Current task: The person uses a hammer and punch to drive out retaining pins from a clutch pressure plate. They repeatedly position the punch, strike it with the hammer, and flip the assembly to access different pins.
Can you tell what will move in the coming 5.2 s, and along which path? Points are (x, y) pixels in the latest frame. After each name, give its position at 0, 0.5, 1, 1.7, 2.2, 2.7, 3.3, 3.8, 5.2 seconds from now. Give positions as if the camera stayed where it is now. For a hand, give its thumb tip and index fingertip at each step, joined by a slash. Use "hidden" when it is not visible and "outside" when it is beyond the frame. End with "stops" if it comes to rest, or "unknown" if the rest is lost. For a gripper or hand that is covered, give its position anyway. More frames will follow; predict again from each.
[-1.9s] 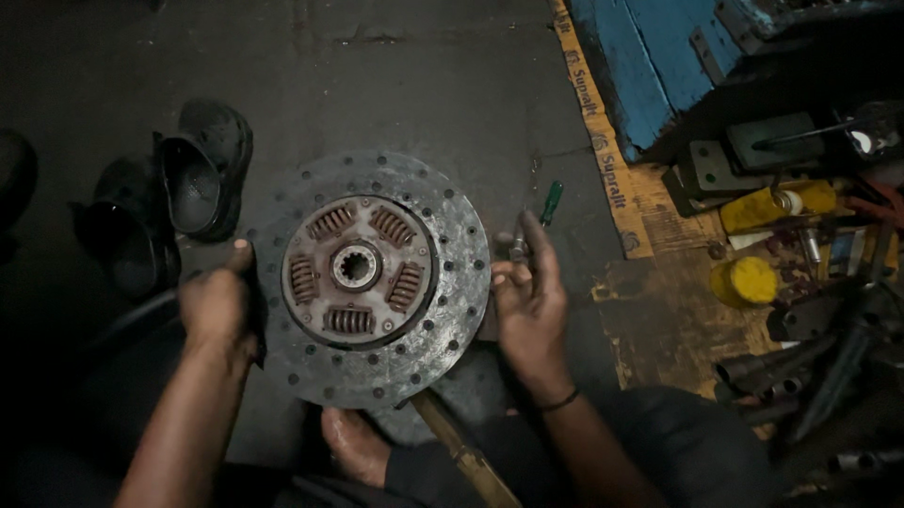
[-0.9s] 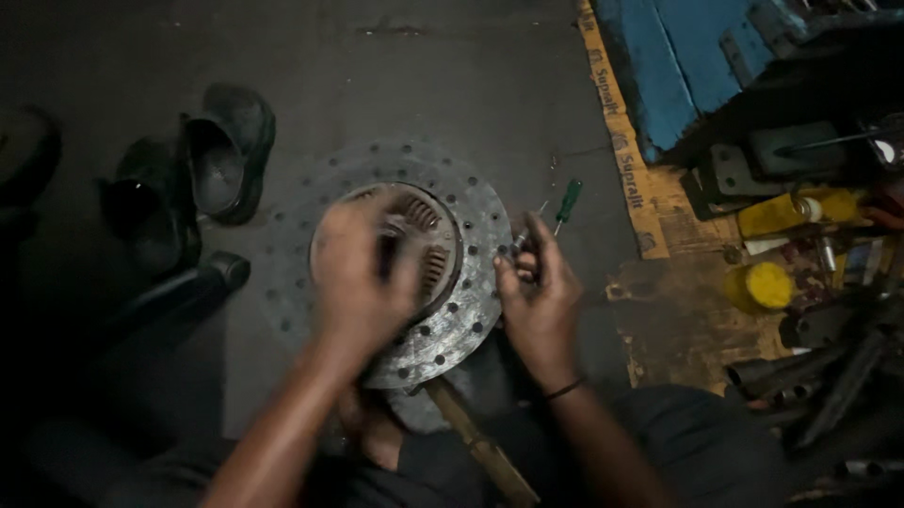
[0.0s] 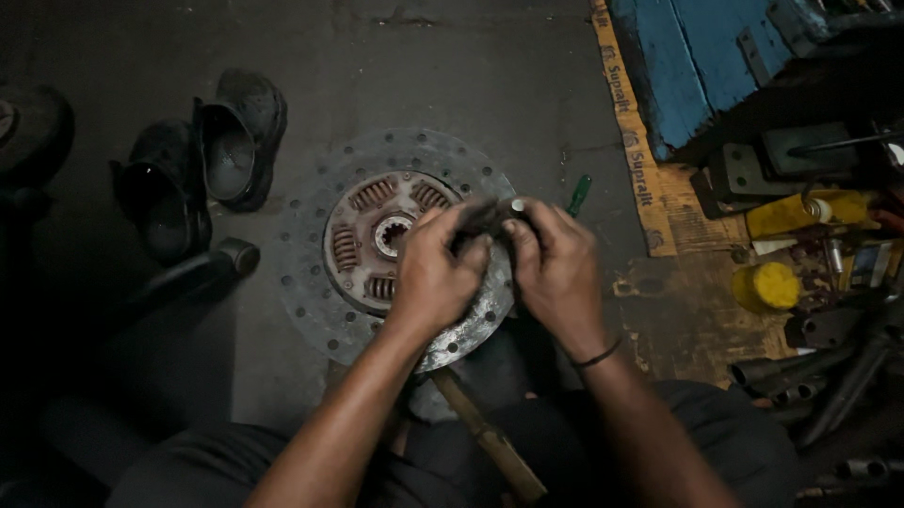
wooden-handled hammer: (480, 428) (480, 428) (480, 428) (625, 301) (553, 225) (557, 218) (563, 208) (549, 207) (599, 117)
steel pin punch: (508, 210) (482, 214) (472, 208) (484, 220) (477, 230) (490, 219) hidden hidden (490, 219)
left hand: (483, 242)/(486, 196) (489, 232)/(484, 209) (484, 226)/(477, 207) (492, 232)/(484, 211) (481, 236)/(487, 214) stops
right hand: (514, 218)/(515, 201) (572, 257)/(573, 254) (495, 327)/(486, 333) (623, 268)/(616, 270) (591, 270)/(606, 222) (624, 113)/(641, 125) (593, 266)/(609, 216) (582, 258)/(596, 216) (620, 217)/(642, 155)

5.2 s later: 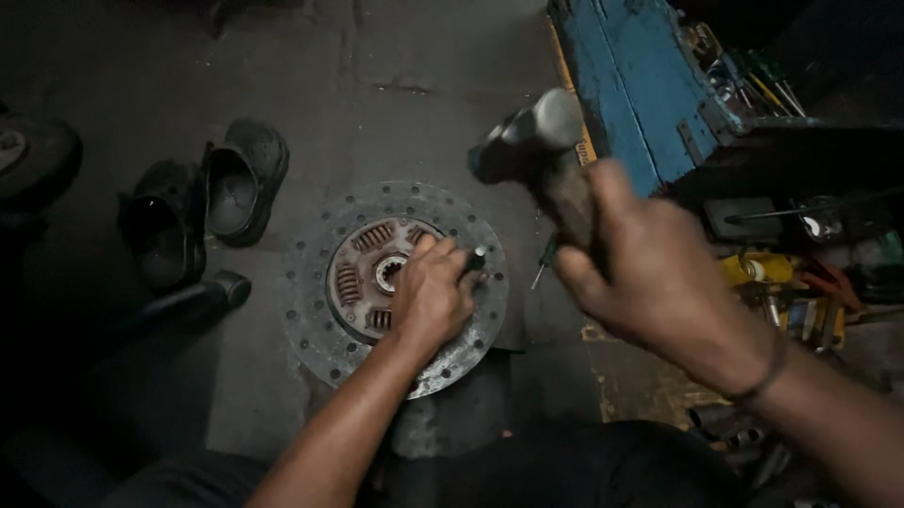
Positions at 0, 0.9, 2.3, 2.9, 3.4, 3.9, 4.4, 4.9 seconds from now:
round clutch plate with springs: (394, 288) (394, 288) (394, 288) (394, 288) (409, 278) (413, 276) stops
wooden-handled hammer: (562, 183) (542, 245) (576, 216) (600, 378) (514, 247) (639, 181) (572, 170) (558, 208)
steel pin punch: (476, 260) (473, 258) (480, 265) (495, 279) stops
left hand: (475, 275)/(470, 264) (478, 280)/(472, 272) (481, 279)/(473, 268) (319, 220)/(280, 204) (347, 238)/(302, 259) (352, 236)/(313, 265) (359, 216)/(314, 247) (357, 218)/(310, 240)
right hand: (585, 264)/(602, 214) (561, 292)/(573, 257) (595, 285)/(616, 236) (588, 340)/(595, 336) (559, 267)/(561, 243) (590, 121)/(613, 78) (590, 230)/(607, 175) (605, 266)/(619, 229)

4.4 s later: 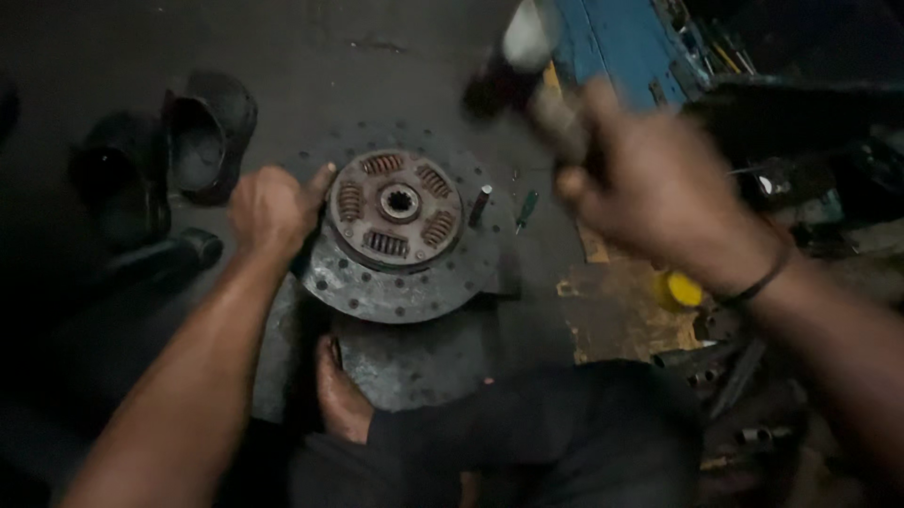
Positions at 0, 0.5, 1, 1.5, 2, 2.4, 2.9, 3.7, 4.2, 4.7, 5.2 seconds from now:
wooden-handled hammer: (551, 113) (535, 159) (520, 188) (524, 191) (628, 104) (596, 127) (561, 153) (728, 119) (584, 194) (525, 308) (513, 325)
left hand: (334, 171)/(288, 204) (332, 173)/(283, 197) (330, 177)/(277, 192) (331, 176)/(281, 193) (336, 175)/(288, 196) (338, 179)/(291, 201) (341, 181)/(292, 201) (340, 183)/(289, 197) (341, 189)/(290, 202) (356, 167)/(300, 156) (486, 214)/(467, 209)
right hand: (567, 173)/(584, 119) (579, 216)/(593, 180) (555, 239)/(568, 203) (559, 234)/(568, 204) (580, 183)/(594, 124) (618, 92)/(643, 30) (600, 223)/(605, 177) (683, 97)/(694, 90) (575, 238)/(591, 199) (535, 285)/(520, 291) (505, 290)/(498, 291)

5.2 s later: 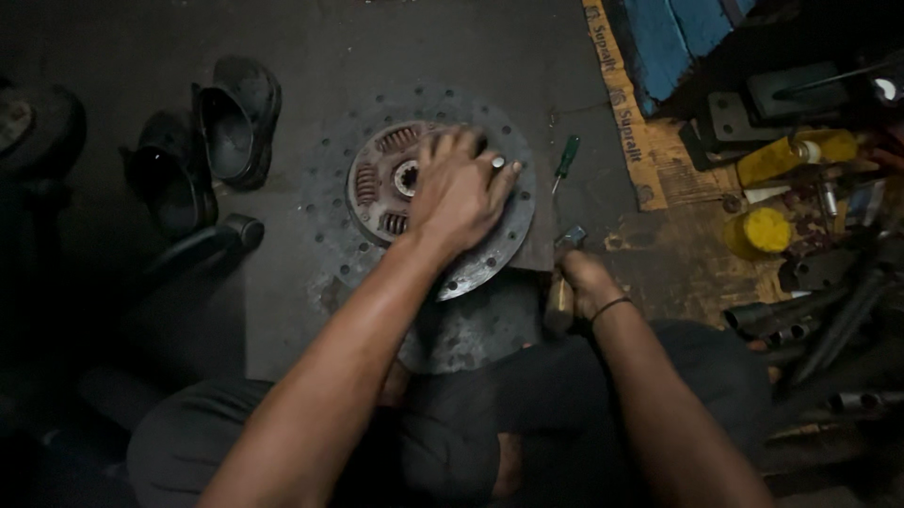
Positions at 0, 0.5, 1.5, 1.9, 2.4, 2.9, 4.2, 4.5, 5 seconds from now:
round clutch plate with springs: (418, 190) (376, 176) (398, 145) (407, 144) (452, 140) (441, 137) (472, 156) (463, 137) (426, 133)
wooden-handled hammer: (562, 285) (559, 295) (555, 279) (624, 220) (511, 169) (519, 167) (542, 170) (669, 158) (592, 167)
steel pin punch: (496, 168) (352, 130) (396, 55) (325, 29) outside (380, 7) (444, 4) outside (349, 9)
left hand: (514, 168)/(496, 165) (299, 76)/(367, 85) (296, 14)/(394, 24) (358, 56)/(378, 79) outside/(463, 52) outside/(443, 56) outside/(482, 58) (455, 6)/(465, 60) outside/(420, 50)
right hand: (551, 248)/(543, 250) (547, 246)/(534, 253) (545, 252)/(534, 254) (613, 203)/(628, 204) (481, 189)/(521, 149) (485, 179)/(507, 142) (505, 179)/(537, 143) (636, 131)/(664, 130) (552, 152)/(575, 144)

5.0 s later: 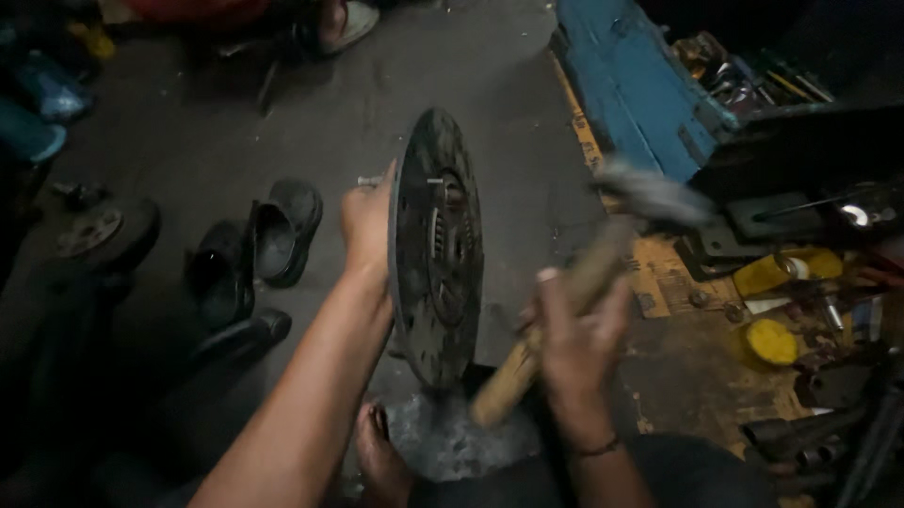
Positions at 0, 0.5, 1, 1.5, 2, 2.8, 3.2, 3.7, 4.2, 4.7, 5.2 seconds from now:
round clutch plate with springs: (436, 250) (442, 263) (411, 249) (440, 252) (412, 242) (414, 263) (376, 291) (364, 323) (359, 330) (323, 355) (357, 344)
wooden-handled hammer: (579, 282) (530, 277) (611, 319) (577, 273) (692, 257) (478, 287) (457, 314) (602, 366) (557, 381) stops
steel pin punch: (373, 182) (368, 208) (343, 184) (387, 168) (334, 187) (324, 190) hidden hidden hidden hidden hidden
left hand: (402, 153)/(432, 191) (405, 196)/(422, 210) (378, 150)/(406, 187) (418, 151)/(422, 191) (375, 158)/(397, 171) (358, 163)/(377, 173) (277, 190)/(328, 193) (260, 275)/(276, 261) (259, 291)/(275, 294) (229, 326)/(240, 338) (257, 323)/(261, 333)
right hand: (542, 269)/(564, 262) (502, 282)/(541, 247) (586, 295)/(608, 287) (534, 254)/(569, 226) (631, 229)/(647, 223) (448, 279)/(461, 246) (430, 293)/(442, 267) (614, 313)/(592, 345) (560, 319)/(579, 332) (696, 333)/(711, 311) (682, 329)/(685, 316)

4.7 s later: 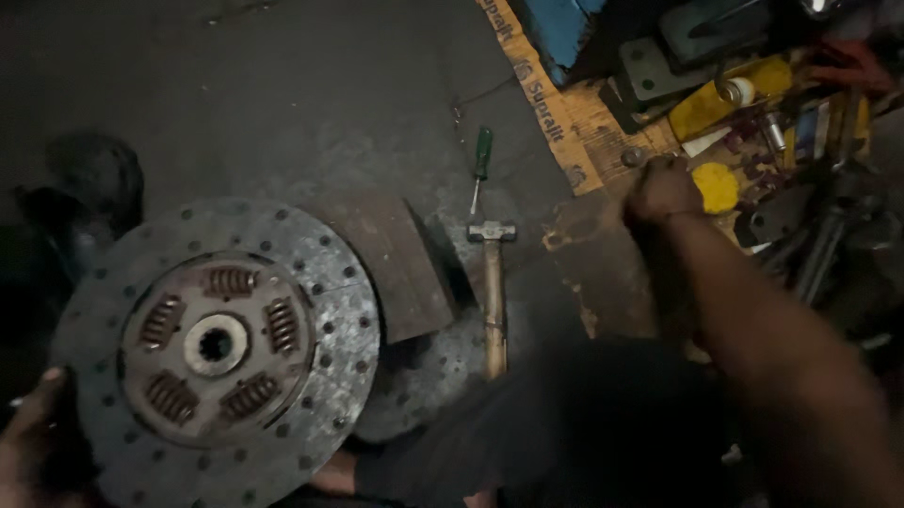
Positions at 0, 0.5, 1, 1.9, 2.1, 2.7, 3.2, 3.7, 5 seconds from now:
round clutch plate with springs: (216, 353) (227, 354) (278, 327) (259, 335) (272, 327) (284, 314) (282, 309) (284, 309) (278, 318)
steel pin punch: hidden hidden (94, 376) (166, 385) (193, 352) (168, 392) (159, 409) (181, 406) (234, 314)
steel hex nut: hidden hidden (488, 203) (377, 238) stops
left hand: (71, 364)/(110, 359) (74, 375)/(107, 368) (102, 364)/(143, 338) (197, 395)/(155, 352) (141, 356)/(162, 331) (173, 349)/(211, 323) (182, 349)/(215, 350) (182, 346)/(213, 336) (188, 356)/(205, 342)
right hand: (633, 188)/(647, 157) (619, 184)/(621, 168) (496, 214)/(491, 175) (170, 381)/(192, 348) (221, 336)/(221, 311) (186, 377)/(172, 364) (202, 399)/(156, 404) (230, 423)/(194, 424) (255, 291)/(255, 286)

